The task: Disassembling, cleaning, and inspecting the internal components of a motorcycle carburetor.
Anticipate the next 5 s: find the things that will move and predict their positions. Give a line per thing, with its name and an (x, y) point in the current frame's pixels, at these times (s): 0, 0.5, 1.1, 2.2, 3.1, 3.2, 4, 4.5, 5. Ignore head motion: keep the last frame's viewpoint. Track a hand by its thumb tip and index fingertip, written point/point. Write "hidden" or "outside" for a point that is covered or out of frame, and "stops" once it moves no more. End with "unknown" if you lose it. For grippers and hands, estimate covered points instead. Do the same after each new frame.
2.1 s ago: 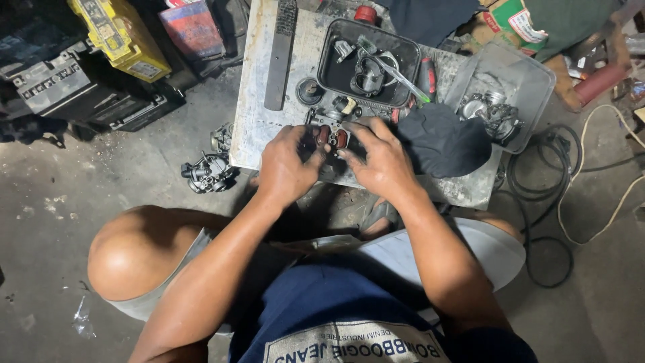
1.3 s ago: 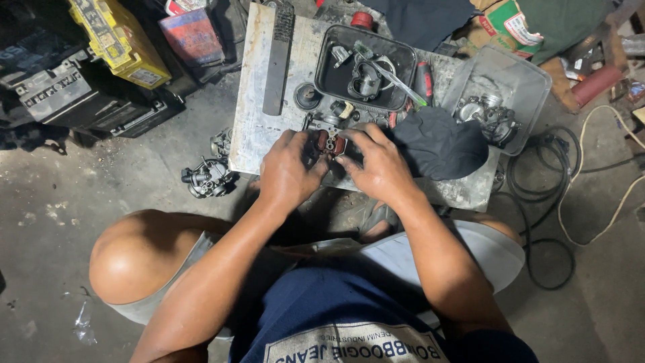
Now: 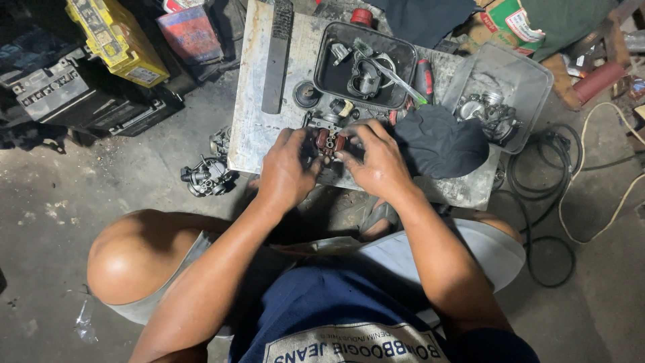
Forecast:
toothbrush with green-tipped handle: (394, 77) (394, 77) (394, 77) (393, 64) (403, 74) (403, 75) (407, 73) (404, 68) (397, 58)
grey metal carburetor cover: (368, 81) (368, 81) (368, 81) (368, 81) (368, 81) (368, 81) (369, 76) (343, 71) hidden
left hand: (317, 164)/(311, 136) (317, 164)/(307, 130) (306, 90)/(293, 49) (301, 98)/(307, 68) (296, 105)/(310, 70) (302, 105)/(314, 70) (345, 89)/(345, 91) (319, 84)/(319, 88) (318, 81)/(319, 84)
right hand: (341, 156)/(343, 136) (370, 130)/(377, 107) (444, 56)/(452, 36) (404, 102)/(407, 88) (416, 100)/(422, 87) (412, 100)/(418, 86) (415, 100)/(417, 86) (416, 89)/(418, 73) (398, 84)/(404, 71)

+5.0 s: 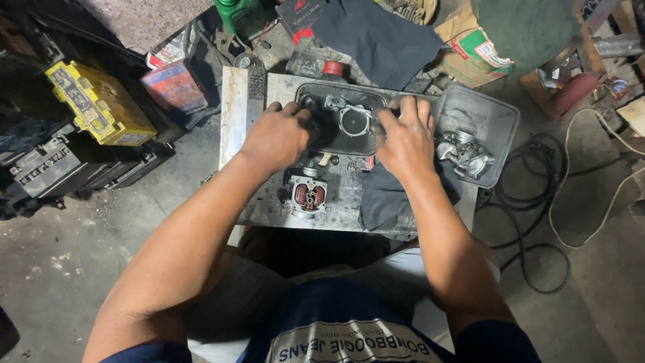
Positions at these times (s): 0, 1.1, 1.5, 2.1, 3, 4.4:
left hand: (295, 138)/(297, 139) (298, 137)/(298, 139) (297, 137)/(298, 139) (297, 137)/(297, 140) (299, 138)/(302, 139) (341, 120)/(337, 123)
right hand: (375, 132)/(379, 119) (354, 136)/(361, 121) (358, 131)/(364, 126) (355, 135)/(359, 125) (353, 134)/(352, 128) (372, 136)/(374, 118)

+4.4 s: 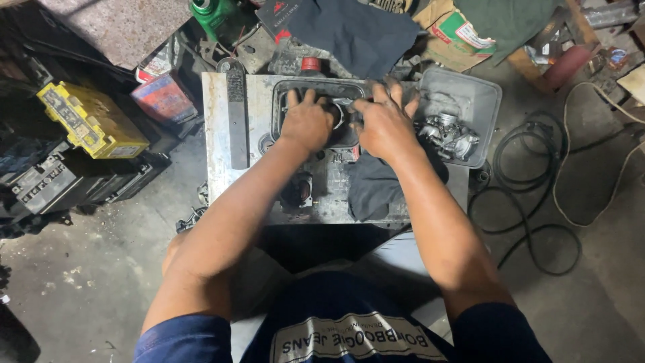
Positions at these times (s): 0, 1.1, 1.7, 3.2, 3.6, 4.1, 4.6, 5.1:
toothbrush with green-tipped handle: (353, 103) (347, 102) (344, 90) (339, 123) (352, 111) (345, 122) (341, 129) (361, 105)
small brass carburetor jet: hidden hidden (321, 98) (309, 114) (310, 117) (312, 117) (318, 118) (317, 117)
left hand: (323, 117)/(321, 119) (325, 124)/(326, 126) (325, 109)/(324, 87) (316, 131)/(308, 104) (320, 132)/(309, 106) (326, 138)/(316, 111) (327, 139)/(319, 110) (321, 136)/(314, 108)
right hand: (354, 130)/(355, 112) (351, 116)/(353, 106) (356, 116)/(361, 110) (339, 117)/(343, 121) (350, 108)/(360, 115) (345, 112)/(349, 122) (338, 122)/(344, 127) (362, 102)/(365, 113)

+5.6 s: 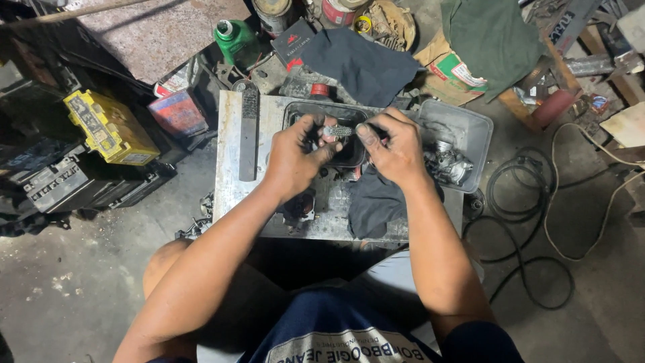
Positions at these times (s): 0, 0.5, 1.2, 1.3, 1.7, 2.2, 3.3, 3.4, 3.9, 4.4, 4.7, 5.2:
toothbrush with green-tipped handle: (359, 132) (369, 125) (367, 125) (369, 123) (356, 135) (371, 124) (356, 136) (359, 132) (373, 120) (370, 120) (360, 133) (350, 135)
left hand: (341, 150)/(333, 124) (341, 148)/(328, 127) (341, 147)/(327, 127) (342, 147)/(328, 126) (343, 151)/(330, 128) (341, 147)/(327, 127) (342, 148)/(330, 116) (341, 148)/(329, 118) (334, 141)/(319, 113) (330, 138)/(316, 113) (328, 138)/(317, 118) (329, 142)/(322, 128)
right hand: (360, 124)/(364, 133) (369, 119)/(373, 130) (367, 118)/(372, 129) (370, 117)/(374, 128) (354, 127)/(361, 134) (371, 117)/(377, 126) (356, 128)/(363, 134) (358, 128)/(365, 133) (375, 114)/(379, 124) (372, 114)/(376, 123) (360, 135)/(365, 128) (354, 147)/(351, 140)

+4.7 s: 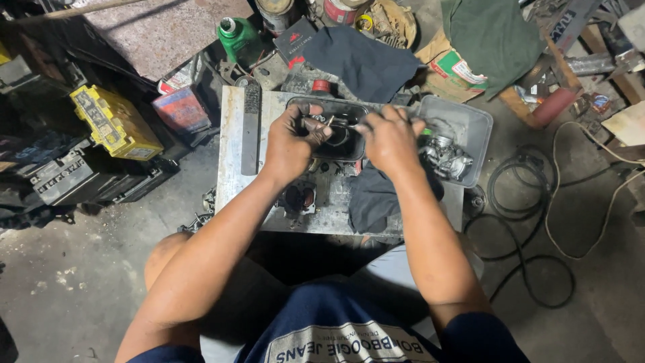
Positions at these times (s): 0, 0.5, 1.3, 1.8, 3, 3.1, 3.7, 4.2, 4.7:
small brass carburetor jet: (330, 121) (335, 128) (370, 174) (367, 181) hidden hidden hidden (367, 178) (364, 178)
left hand: (330, 132)/(318, 113) (331, 136)/(323, 122) (370, 187)/(364, 170) (364, 193)/(357, 175) (359, 193)/(347, 165) (359, 193)/(349, 167) (360, 191)/(355, 175) (358, 186)/(347, 170) (359, 183)/(346, 165)
right hand: (361, 130)/(366, 124) (356, 142)/(353, 135) (401, 176)/(407, 162) (384, 176)/(390, 173) (370, 179)/(374, 174) (370, 179)/(372, 175) (369, 180)/(373, 175) (384, 169)/(383, 167) (371, 173)/(377, 166)

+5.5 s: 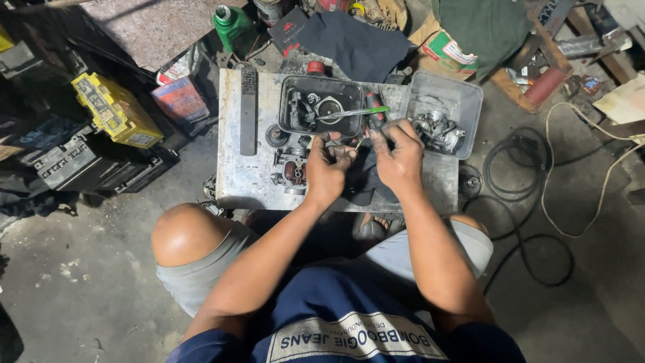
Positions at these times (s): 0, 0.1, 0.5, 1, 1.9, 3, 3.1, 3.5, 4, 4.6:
carburetor body with red-brown floats: (293, 172) (293, 172) (293, 172) (293, 172) (289, 171) (308, 173) stops
small brass carburetor jet: (359, 145) (359, 143) (350, 147) (313, 156) hidden hidden hidden hidden hidden hidden
left hand: (353, 155)/(337, 137) (352, 154)/(336, 137) (336, 158)/(319, 135) (272, 160)/(255, 147) (276, 166)/(268, 156) (284, 156)/(272, 144) (294, 154)/(281, 142) (337, 148)/(329, 135) (370, 94)/(379, 85) (369, 111)/(379, 105)
right hand: (375, 128)/(374, 138) (369, 130)/(372, 121) (355, 142)/(356, 140) (317, 152)/(317, 151) (288, 166)/(287, 163) (348, 149)/(350, 140) (353, 150)/(357, 140) (385, 144)/(391, 137) (392, 138)/(402, 129) (387, 137)/(398, 128)

